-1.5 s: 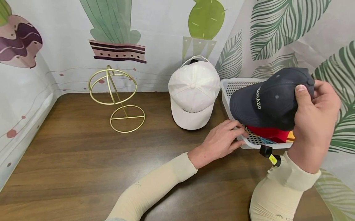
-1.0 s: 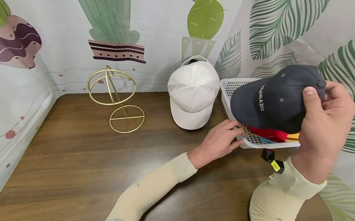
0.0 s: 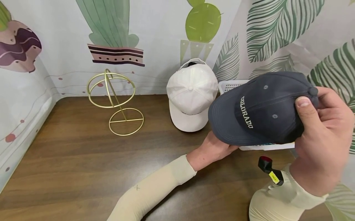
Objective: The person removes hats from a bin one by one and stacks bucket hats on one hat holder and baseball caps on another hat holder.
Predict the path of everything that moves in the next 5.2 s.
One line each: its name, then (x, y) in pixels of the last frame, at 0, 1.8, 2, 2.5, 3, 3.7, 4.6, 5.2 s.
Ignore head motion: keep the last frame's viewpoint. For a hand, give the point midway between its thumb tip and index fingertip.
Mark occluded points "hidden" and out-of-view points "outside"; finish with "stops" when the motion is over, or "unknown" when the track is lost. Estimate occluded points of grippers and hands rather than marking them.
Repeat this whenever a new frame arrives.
dark gray Colorado baseball cap: (263, 110) hidden (245, 115) (239, 116) (226, 115) (223, 113) (217, 112) (210, 96)
left hand: (234, 137) (191, 122) (188, 116) (196, 127) (194, 126) (194, 126) (187, 123) (170, 110)

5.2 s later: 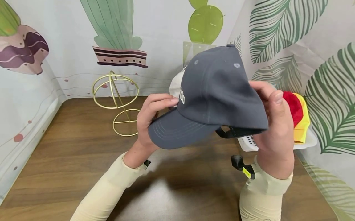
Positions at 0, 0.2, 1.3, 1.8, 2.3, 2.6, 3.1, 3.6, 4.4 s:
dark gray Colorado baseball cap: (212, 96) (203, 83) (190, 79) (191, 77) (198, 73) (202, 73) (206, 75) (210, 76) (209, 80)
left hand: (173, 110) (168, 102) (166, 98) (163, 96) (160, 94) (162, 94) (164, 96) (165, 97) (166, 99)
right hand: (253, 89) (245, 88) (190, 109) (201, 104) (224, 91) (239, 85) (257, 81) (267, 79) (254, 83)

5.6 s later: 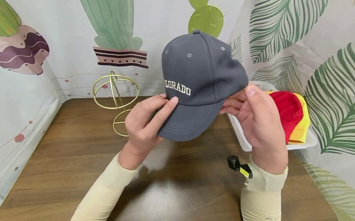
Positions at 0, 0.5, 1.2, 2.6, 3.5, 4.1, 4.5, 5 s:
dark gray Colorado baseball cap: (200, 83) (201, 90) (204, 99) (196, 113) (190, 110) (191, 106) (193, 103) (197, 95)
left hand: (171, 105) (186, 123) (192, 143) (157, 95) (149, 89) (146, 87) (152, 83) (161, 73)
right hand: (231, 90) (237, 80) (235, 79) (225, 85) (226, 84) (232, 81) (228, 78) (229, 73)

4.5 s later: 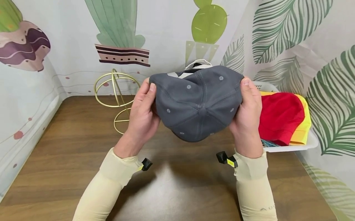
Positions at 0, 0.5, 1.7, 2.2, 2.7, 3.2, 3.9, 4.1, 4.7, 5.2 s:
dark gray Colorado baseball cap: (197, 103) (200, 95) (199, 85) (198, 87) (198, 92) (198, 94) (198, 96) stops
left hand: (155, 82) (165, 72) (171, 60) (172, 62) (172, 70) (171, 74) (171, 78) (170, 79) (169, 82) (169, 83)
right hand: (232, 79) (233, 74) (224, 66) (221, 66) (219, 72) (218, 76) (219, 80) (218, 80) (217, 82) (216, 82)

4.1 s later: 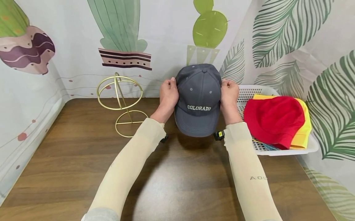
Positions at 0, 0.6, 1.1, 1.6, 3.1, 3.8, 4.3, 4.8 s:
left hand: (171, 82) (170, 85) (170, 86) (170, 86) (168, 88) (164, 90) (165, 97) (166, 103)
right hand: (218, 84) (217, 85) (216, 86) (216, 86) (219, 88) (223, 88) (223, 89) (233, 84)

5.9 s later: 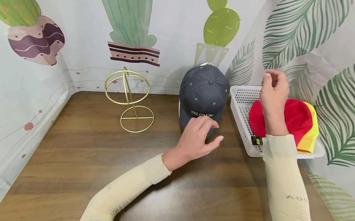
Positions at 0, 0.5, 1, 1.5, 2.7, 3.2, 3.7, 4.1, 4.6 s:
red bucket hat: (287, 123) (287, 123) (287, 123) (287, 123) (275, 116) (277, 112) (280, 104) (284, 101) (290, 100)
left hand: (214, 131) (232, 139) (245, 144) (248, 146) stops
right hand: (262, 73) (279, 78) (287, 88) (291, 103) (288, 95) (294, 86) (303, 78) (309, 75) (313, 78)

